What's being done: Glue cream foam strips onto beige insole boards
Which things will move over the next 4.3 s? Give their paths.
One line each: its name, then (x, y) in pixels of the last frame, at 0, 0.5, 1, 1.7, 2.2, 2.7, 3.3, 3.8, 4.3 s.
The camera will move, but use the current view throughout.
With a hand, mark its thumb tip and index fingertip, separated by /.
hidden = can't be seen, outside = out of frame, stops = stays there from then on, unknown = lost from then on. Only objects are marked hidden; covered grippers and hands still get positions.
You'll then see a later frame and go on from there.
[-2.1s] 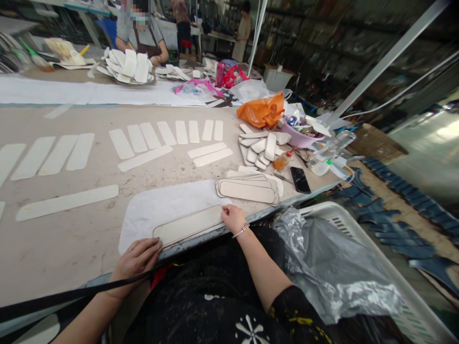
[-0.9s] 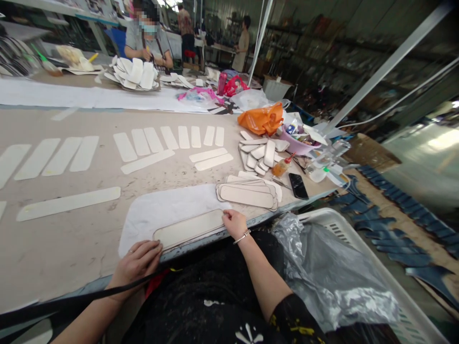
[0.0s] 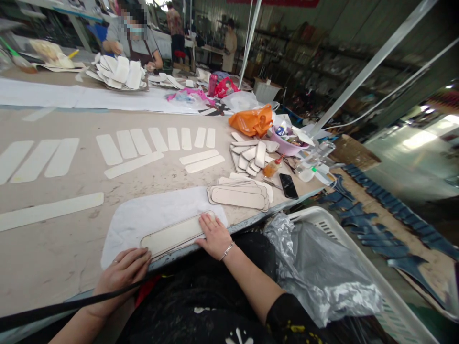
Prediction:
beige insole board: (178, 237) (175, 238) (179, 235) (177, 243) (178, 238) (177, 238) (178, 235) (179, 235) (165, 243)
cream foam strip: (178, 234) (175, 235) (179, 233) (177, 240) (178, 235) (177, 235) (178, 233) (179, 234) (165, 242)
left hand: (145, 263)/(153, 258) (143, 260)/(148, 243) (174, 264)/(168, 239) (143, 269)/(144, 252) (141, 268)/(147, 258) (147, 264)/(153, 258) (148, 263)/(154, 255) (146, 261)/(153, 257) (126, 241)/(134, 231)

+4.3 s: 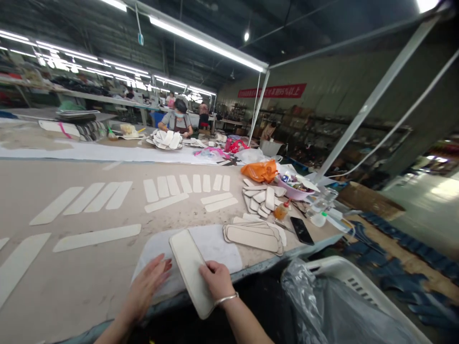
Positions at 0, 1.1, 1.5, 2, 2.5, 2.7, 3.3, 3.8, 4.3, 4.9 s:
beige insole board: (191, 271) (206, 336) outside (210, 336) (214, 325) (214, 326) (210, 341) (220, 330) (224, 329) (226, 319)
cream foam strip: (191, 270) (206, 333) (210, 343) (211, 334) (214, 324) (214, 325) (210, 341) (220, 329) (225, 328) (226, 318)
left hand: (164, 263)/(167, 257) (215, 298)/(216, 287) (222, 312)/(220, 304) (228, 279)/(226, 282) (228, 274)/(224, 282) (231, 280)/(227, 288) (227, 275)/(220, 285) (231, 281)/(228, 290) (234, 297)/(229, 295) (235, 313)/(235, 303)
right hand: (200, 268)/(200, 277) (226, 297)/(237, 275) (235, 287)/(232, 281) (236, 284)/(235, 287) (237, 289)/(235, 282) (237, 286)/(237, 288) (221, 321)/(217, 324) (237, 288)/(236, 291) (244, 283)/(246, 275) (247, 275)/(242, 283)

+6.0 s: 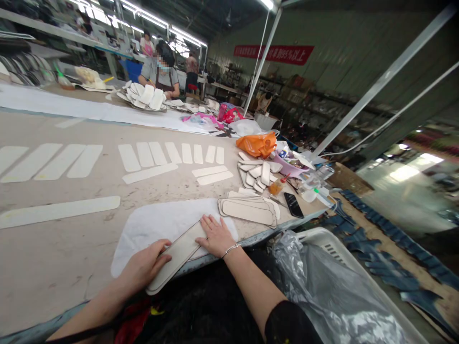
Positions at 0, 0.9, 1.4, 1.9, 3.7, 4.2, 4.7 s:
beige insole board: (178, 255) (181, 251) (193, 246) (264, 165) stops
cream foam strip: (178, 253) (181, 250) (193, 244) (264, 164) stops
beige insole board: (247, 211) (247, 211) (247, 211) (241, 211) (192, 242) (195, 244) (195, 244)
cream foam strip: (61, 209) (61, 209) (61, 209) (61, 209) hidden (186, 211) (192, 238)
right hand: (195, 239)/(200, 219) (203, 237)/(211, 219) (221, 226)/(230, 235) (250, 204)/(255, 193) (209, 226)/(202, 226) (224, 222)/(223, 229) (225, 230)/(226, 235)

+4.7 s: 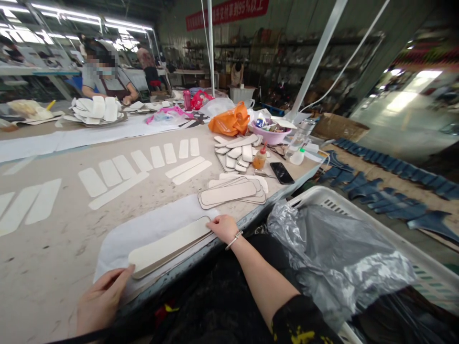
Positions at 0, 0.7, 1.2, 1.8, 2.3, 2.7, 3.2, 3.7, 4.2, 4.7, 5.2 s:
left hand: (131, 269)/(126, 272) (134, 270)/(135, 277) (132, 280)/(123, 282) (134, 289)/(140, 279) unknown

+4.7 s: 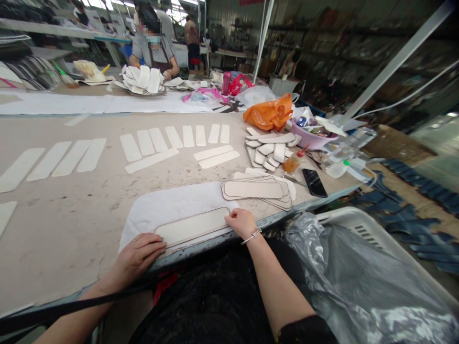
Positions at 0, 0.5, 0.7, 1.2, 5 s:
beige insole board: (194, 230) (194, 230) (194, 230) (187, 232) (264, 134)
cream foam strip: (194, 226) (190, 228) (189, 228) (187, 228) (264, 133)
beige insole board: (253, 189) (253, 189) (253, 189) (253, 189) (193, 231)
right hand: (229, 218)/(230, 221) (229, 219)/(230, 221) (229, 219)/(229, 221) (195, 233)/(200, 210) (205, 227)/(202, 218)

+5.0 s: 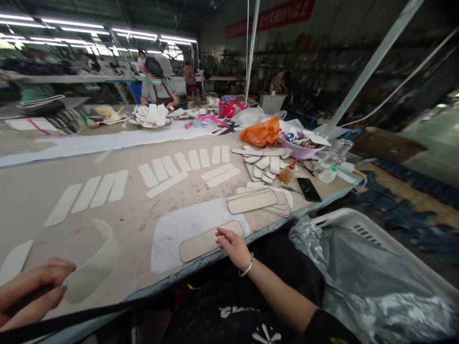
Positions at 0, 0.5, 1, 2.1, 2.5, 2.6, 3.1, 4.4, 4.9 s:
cream foam strip: hidden (182, 249) (203, 244) (210, 239) stops
right hand: (219, 237)/(216, 230) (231, 231)/(224, 233) (239, 233)/(240, 238) (242, 233)/(242, 239) (242, 233)/(242, 239) (242, 233)/(242, 238) (242, 234)/(242, 238) (233, 233)/(234, 230) (218, 250)/(218, 229)

